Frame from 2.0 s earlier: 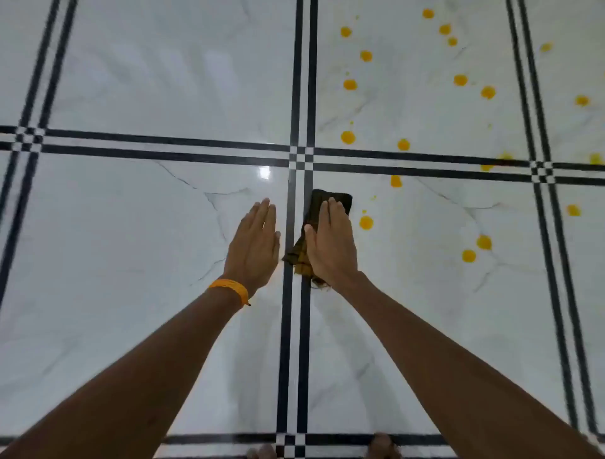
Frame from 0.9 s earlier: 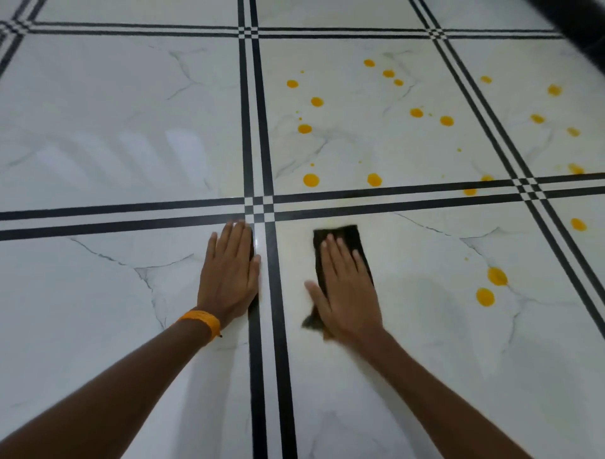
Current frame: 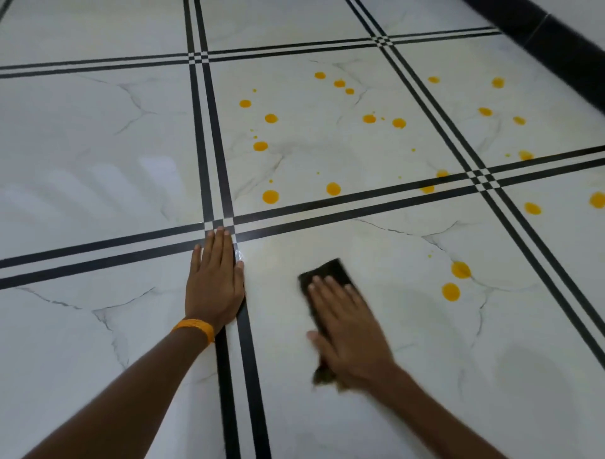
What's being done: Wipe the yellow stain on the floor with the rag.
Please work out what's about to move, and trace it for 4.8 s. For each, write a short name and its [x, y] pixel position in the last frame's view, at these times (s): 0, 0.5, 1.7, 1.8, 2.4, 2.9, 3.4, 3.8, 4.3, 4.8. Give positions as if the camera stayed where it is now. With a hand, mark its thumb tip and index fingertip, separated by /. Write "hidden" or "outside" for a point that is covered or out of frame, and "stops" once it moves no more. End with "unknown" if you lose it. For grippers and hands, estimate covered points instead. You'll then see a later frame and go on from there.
dark green and mustard plaid rag: [333, 320] [427, 303] [484, 337] [528, 321] [598, 361] [601, 317] [582, 288] [540, 325] [594, 252] [552, 250]
left hand: [237, 261]/[224, 233] [329, 266]/[320, 231] [368, 247]/[365, 218] [368, 246]/[366, 217] [458, 248]/[437, 215] [459, 250]/[445, 215] stops
right hand: [312, 323]/[316, 283] [407, 289]/[424, 262] [461, 329]/[472, 295] [506, 303]/[525, 284] [575, 342]/[590, 318] [584, 311]/[590, 284] [566, 272]/[578, 258] [548, 288]/[542, 267] outside [543, 260]/[542, 265]

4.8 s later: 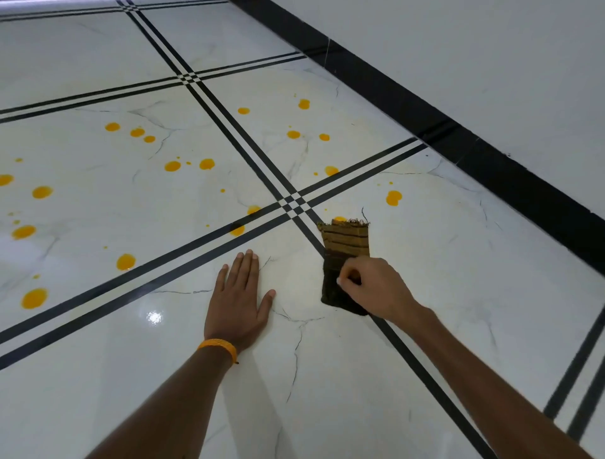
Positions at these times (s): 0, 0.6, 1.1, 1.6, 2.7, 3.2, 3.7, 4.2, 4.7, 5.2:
dark green and mustard plaid rag: [345, 265] [375, 215] [346, 225] [361, 198] [322, 211] [297, 189] [253, 226] [244, 252] [286, 241] [349, 209]
left hand: [270, 289]/[253, 256] [270, 287]/[252, 254] [270, 290]/[253, 256] [272, 290]/[254, 256] [235, 260]/[199, 239] [236, 261]/[200, 241] [234, 264]/[197, 242] [224, 271]/[186, 253] [224, 275]/[188, 255] [239, 267]/[205, 247]
right hand: [339, 278]/[342, 281] [358, 199]/[376, 194] [327, 208]/[344, 195] [344, 183]/[355, 175] [302, 208]/[302, 187] [272, 180]/[284, 164] [229, 222]/[233, 203] [225, 265]/[214, 237] [267, 244]/[257, 222] [329, 196]/[337, 181]

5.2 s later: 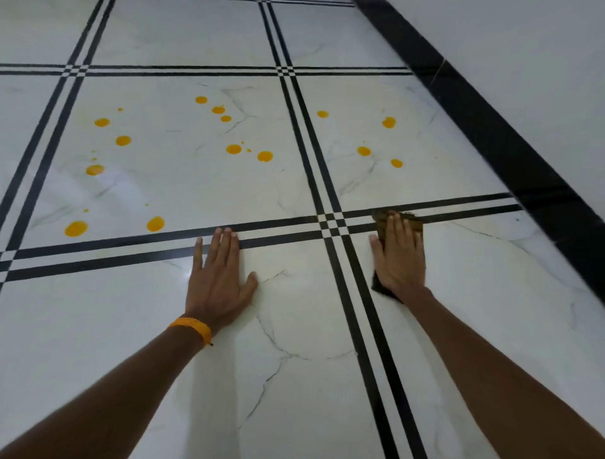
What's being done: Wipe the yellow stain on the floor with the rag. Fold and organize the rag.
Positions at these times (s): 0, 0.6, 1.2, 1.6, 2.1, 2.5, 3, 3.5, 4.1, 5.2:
dark green and mustard plaid rag: [396, 254] [343, 230] [348, 265] [354, 268] [358, 196] [358, 215] [362, 205] [381, 220] [368, 213] [413, 206]
left hand: [253, 270]/[232, 237] [297, 236]/[275, 207] [298, 238]/[277, 209] [311, 227]/[313, 228] [365, 171]/[364, 172] [367, 172]/[364, 173] [386, 159]/[360, 157] [379, 156]/[382, 152] [355, 149]/[353, 154] [399, 235]/[392, 228]
right hand: [377, 232]/[396, 219] [325, 220]/[336, 199] [342, 249]/[346, 241] [345, 230]/[347, 236] [375, 174]/[375, 178] [375, 169]/[376, 171] [398, 156]/[393, 157] [406, 162]/[401, 173] [401, 192]/[380, 202] [457, 111]/[444, 130]

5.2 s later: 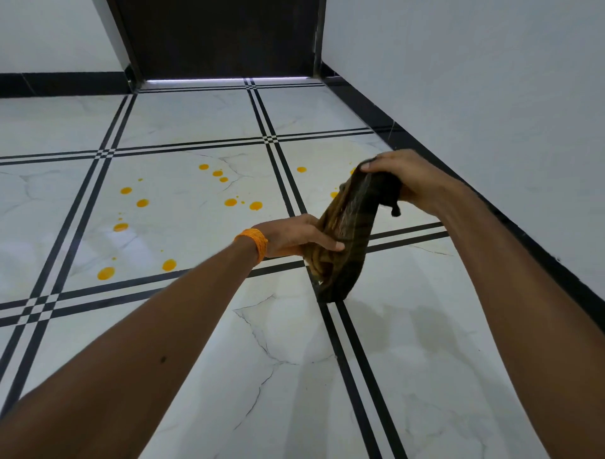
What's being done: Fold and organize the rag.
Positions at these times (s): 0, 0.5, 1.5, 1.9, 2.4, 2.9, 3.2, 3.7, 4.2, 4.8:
dark green and mustard plaid rag: [348, 227] [318, 238] [324, 230] [332, 228] [312, 232] [321, 230] [325, 229] [324, 224] [324, 219] [311, 237]
left hand: [341, 248]/[340, 246] [337, 212]/[342, 215] [292, 224]/[298, 207] [299, 208]/[295, 201] [300, 178]/[309, 181] [302, 210]/[306, 193] [305, 217]/[294, 194] [293, 228]/[295, 206] [303, 194]/[296, 197] [274, 176]/[264, 179]
right hand: [359, 165]/[360, 176] [347, 204]/[319, 213] [366, 228]/[362, 199] [358, 216]/[363, 207] [343, 222]/[319, 229] [359, 220]/[346, 211] [348, 229]/[345, 216] [351, 233]/[354, 207] [351, 224]/[357, 218] [300, 208]/[289, 201]

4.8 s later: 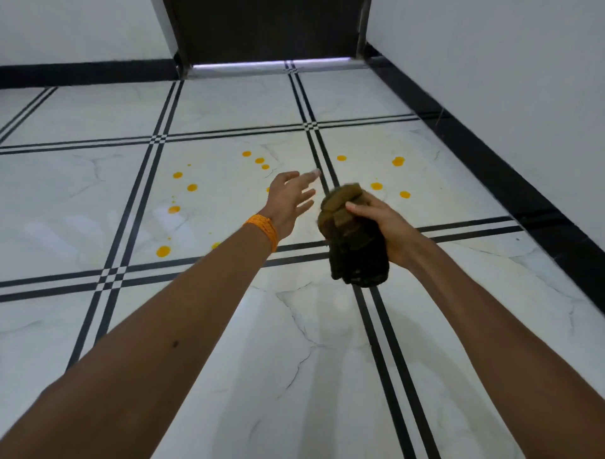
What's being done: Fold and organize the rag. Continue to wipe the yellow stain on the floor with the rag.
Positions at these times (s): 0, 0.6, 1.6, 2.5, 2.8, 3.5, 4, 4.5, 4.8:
dark green and mustard plaid rag: [354, 235] [281, 135] outside [112, 240] [128, 246] [188, 239] [222, 240] [167, 223] [207, 215]
left hand: [320, 173]/[307, 175] [284, 122]/[281, 115] outside [73, 245]/[77, 237] [103, 218]/[108, 200] [117, 206]/[122, 191] [118, 207]/[123, 192] [119, 208]/[124, 193] [130, 187]/[132, 173]
right hand: [344, 206]/[333, 199] [289, 111]/[272, 89] outside [119, 242]/[140, 235] [119, 232]/[141, 217] [179, 221]/[205, 212] [213, 218]/[242, 222] [158, 207]/[180, 197] [200, 199]/[223, 194]

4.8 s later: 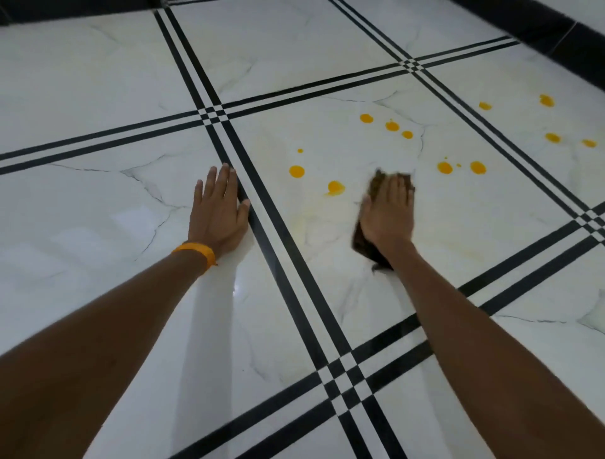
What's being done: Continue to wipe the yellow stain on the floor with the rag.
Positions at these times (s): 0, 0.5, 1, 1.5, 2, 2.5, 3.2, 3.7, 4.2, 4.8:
dark green and mustard plaid rag: [382, 220] [311, 162] [280, 192] [306, 230] [387, 246] [453, 228] [435, 194] [461, 198] [453, 178] [382, 145]
left hand: [243, 200]/[230, 173] [240, 188]/[230, 164] [233, 188]/[227, 164] [235, 188]/[227, 165] [241, 187]/[227, 168] [354, 163]/[334, 139] [353, 156]/[336, 133] [355, 155]/[338, 131] [355, 158]/[337, 135] [350, 152]/[338, 131]
right hand: [372, 197]/[394, 182] [303, 140]/[320, 131] [264, 174]/[276, 152] [285, 219]/[291, 190] [366, 234]/[370, 205] [433, 201]/[450, 184] [425, 178]/[434, 160] [444, 182]/[450, 164] [442, 155]/[452, 146] [376, 125]/[387, 113]

